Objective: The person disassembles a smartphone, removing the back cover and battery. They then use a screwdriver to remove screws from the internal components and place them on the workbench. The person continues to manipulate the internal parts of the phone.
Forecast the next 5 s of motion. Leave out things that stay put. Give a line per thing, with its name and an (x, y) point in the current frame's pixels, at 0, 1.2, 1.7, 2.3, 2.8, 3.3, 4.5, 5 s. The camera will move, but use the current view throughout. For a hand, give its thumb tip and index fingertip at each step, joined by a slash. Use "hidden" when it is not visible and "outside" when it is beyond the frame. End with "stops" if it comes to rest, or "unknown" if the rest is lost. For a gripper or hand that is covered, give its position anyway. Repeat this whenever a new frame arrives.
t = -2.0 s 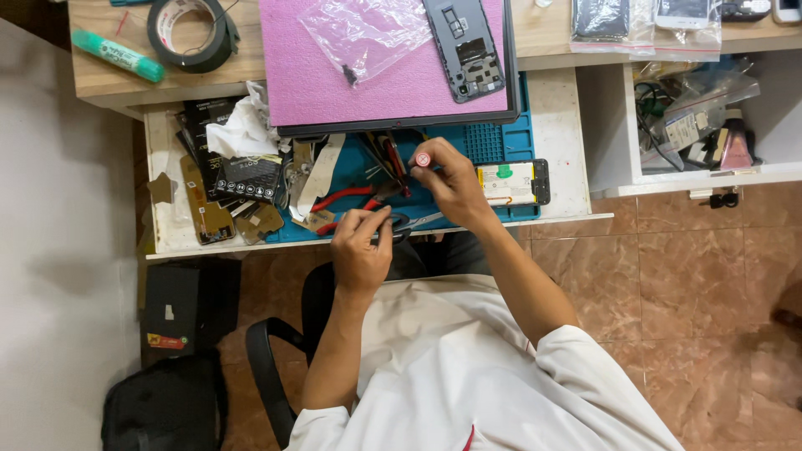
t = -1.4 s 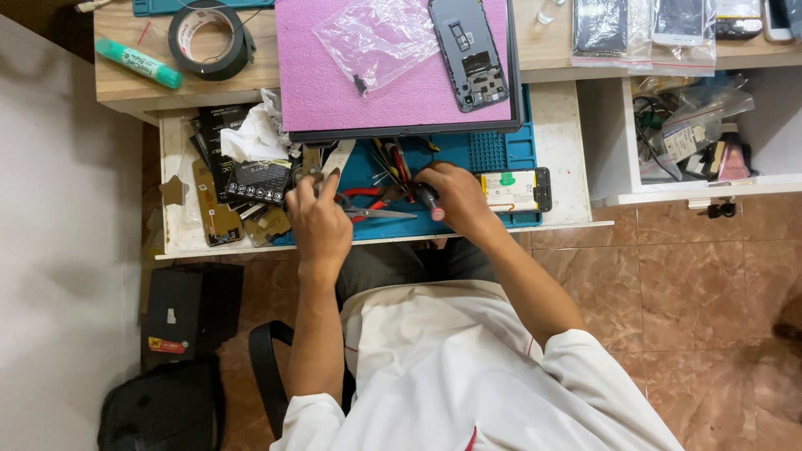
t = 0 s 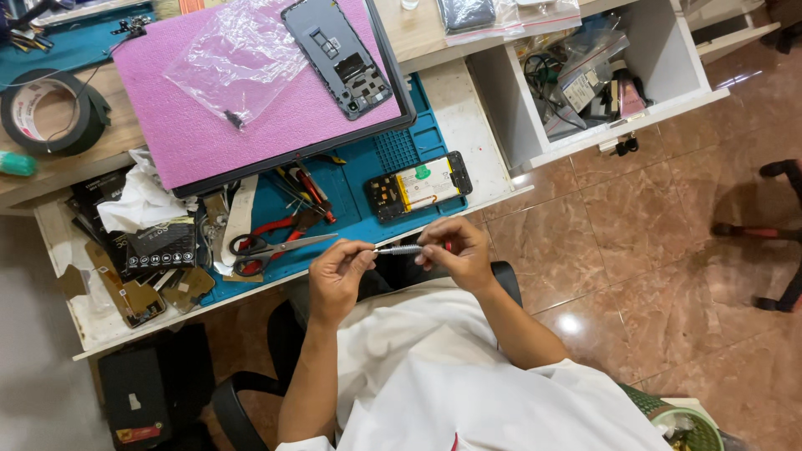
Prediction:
silver precision screwdriver with red cap: (409, 249) (431, 215) (426, 217) (399, 209) (397, 210) (401, 209) (410, 209) (414, 207)
left hand: (371, 251)/(374, 250) (393, 229)/(386, 210) (393, 229)/(387, 210) (392, 231)/(382, 206) (389, 230)/(380, 209) (389, 229)/(382, 215) stops
right hand: (425, 248)/(431, 234) (422, 214)/(422, 210) (420, 215)/(418, 214) (404, 207)/(397, 197) (404, 210)/(389, 199) (413, 210)/(391, 201) (410, 205)/(408, 200) (412, 210)/(412, 207)

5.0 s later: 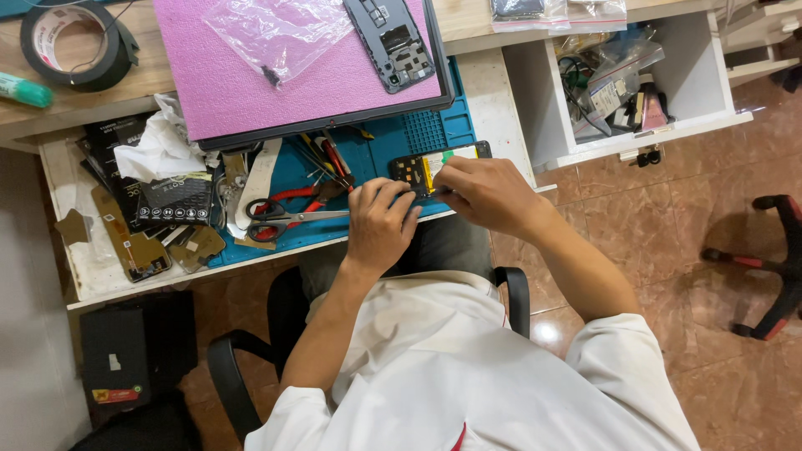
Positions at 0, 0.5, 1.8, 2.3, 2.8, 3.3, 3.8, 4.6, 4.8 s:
silver precision screwdriver with red cap: (445, 188) (450, 170) hidden hidden hidden hidden hidden hidden hidden
left hand: (418, 207)/(413, 195) (409, 198)/(410, 190) (353, 56)/(345, 51) (325, 50)/(321, 43) (360, 57)/(353, 41) (360, 30)/(350, 24) outside (363, 33)/(355, 20) (358, 22)/(354, 23)
right hand: (442, 191)/(443, 188) (447, 171)/(450, 168) (423, 165)/(414, 159) (413, 167)/(429, 157) (415, 171)/(415, 144) (434, 165)/(416, 154) (434, 164)/(415, 156) (416, 170)/(429, 155) (423, 160)/(431, 157)

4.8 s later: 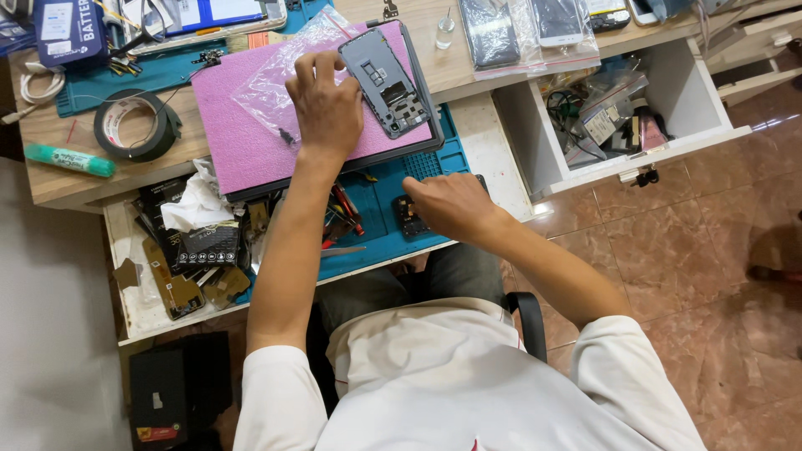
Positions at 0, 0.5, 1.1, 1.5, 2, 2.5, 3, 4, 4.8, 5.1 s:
silver precision screwdriver with red cap: hidden hidden hidden (426, 206) (433, 202) (440, 190) (433, 191) (424, 194) (413, 194) (411, 186)
left hand: (355, 89)/(352, 90) (369, 68)/(364, 70) (384, 203)/(385, 199) (401, 213)/(404, 210) (404, 214)/(405, 208) (402, 206)/(399, 207) (403, 211)/(399, 211) (403, 214)/(399, 214) (372, 177)/(370, 182) (376, 186)/(370, 191)
right hand: (419, 199)/(426, 196) (426, 199)/(424, 196) (426, 208)/(414, 192) (431, 206)/(419, 195) (435, 206)/(431, 196) (437, 190)/(435, 183) (430, 193)/(431, 188) (433, 195)/(432, 193) (419, 196)/(407, 180) (421, 184)/(412, 176)

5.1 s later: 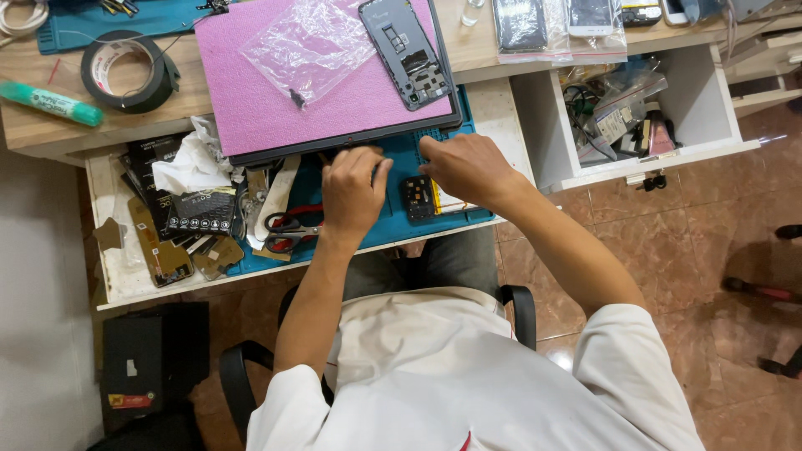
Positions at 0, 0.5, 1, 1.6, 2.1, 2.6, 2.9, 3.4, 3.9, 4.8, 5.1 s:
silver precision screwdriver with red cap: (425, 164) hidden hidden (425, 163) (429, 166) (431, 171) (437, 171) (440, 170) (445, 167) (415, 178) hidden
left hand: (390, 160)/(383, 165) (403, 63)/(400, 62) (386, 34)/(384, 26) (396, 184)/(406, 167) (396, 192)/(408, 175) (400, 195)/(408, 178) (400, 192)/(408, 178) (403, 190)/(409, 177) (404, 182)/(403, 182) (391, 185)/(383, 187) (380, 155)/(371, 170)
right hand: (436, 162)/(428, 154) (432, 165)/(435, 162) (440, 164)/(429, 160) (436, 166)/(431, 155) (437, 168)/(428, 157) (441, 171)/(424, 157) (439, 173)/(435, 155) (442, 172)/(438, 162) (439, 168)/(440, 161) (420, 178)/(412, 174) (417, 173)/(401, 168)

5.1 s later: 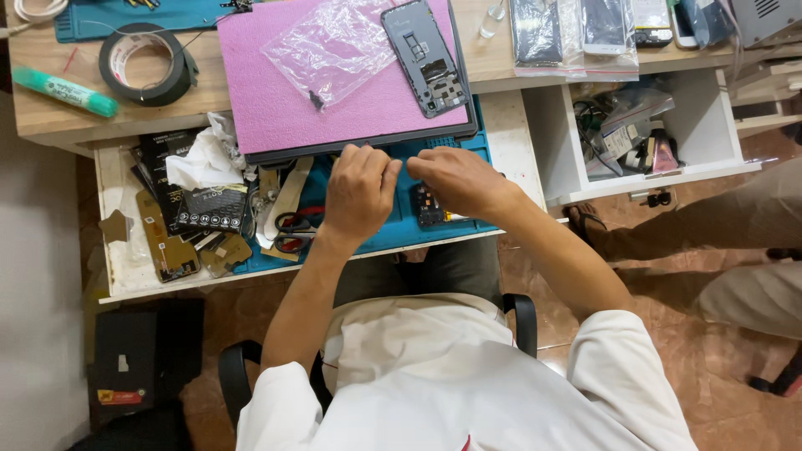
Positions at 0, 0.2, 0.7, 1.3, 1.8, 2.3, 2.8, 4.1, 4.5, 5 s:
silver precision screwdriver with red cap: hidden hidden hidden (426, 177) (426, 182) (421, 185) (422, 184) (447, 182) (465, 178) (472, 188)
left hand: (398, 161)/(388, 175) (402, 116)/(392, 121) (420, 46)/(412, 48) (399, 170)/(399, 152) (402, 200)/(404, 181) (410, 206)/(412, 181) (407, 206)/(409, 174) (409, 200)/(410, 181) (420, 190)/(420, 186) (423, 184)/(417, 182)
right hand: (430, 180)/(415, 174) (429, 179)/(416, 165) (406, 190)/(427, 171) (430, 178)/(419, 167) (430, 181)/(419, 168) (426, 188)/(421, 169) (429, 181)/(427, 168) (444, 186)/(435, 179) (460, 184)/(458, 176) (470, 192)/(468, 184)

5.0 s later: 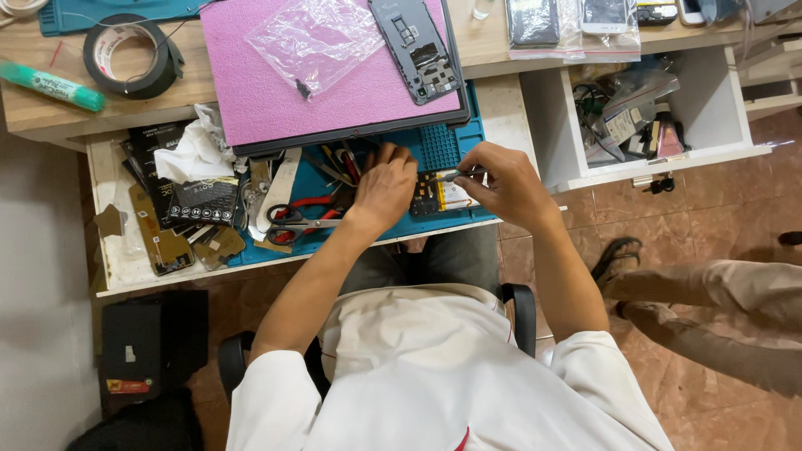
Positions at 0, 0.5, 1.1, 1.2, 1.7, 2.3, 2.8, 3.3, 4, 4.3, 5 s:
silver precision screwdriver with red cap: (464, 174) (449, 190) (434, 188) (435, 189) (419, 193) hidden hidden hidden (416, 183) stops
left hand: (417, 171)/(410, 170) (409, 165)/(400, 169) (387, 176)/(381, 173) (387, 178)/(379, 175) (386, 180)/(378, 172) (395, 46)/(393, 28) (399, 22)/(392, 17) (400, 22)/(390, 10) (394, 192)/(404, 179) (396, 193)/(405, 170) (394, 193)/(404, 172)
right hand: (462, 179)/(459, 170) (439, 192)/(437, 185) (432, 190)/(431, 185) (432, 190)/(431, 185) (427, 190)/(421, 190) (406, 199)/(417, 179) (428, 182)/(415, 176) (428, 182)/(413, 177) (423, 186)/(417, 173) (423, 189)/(413, 176) (422, 196)/(417, 180)

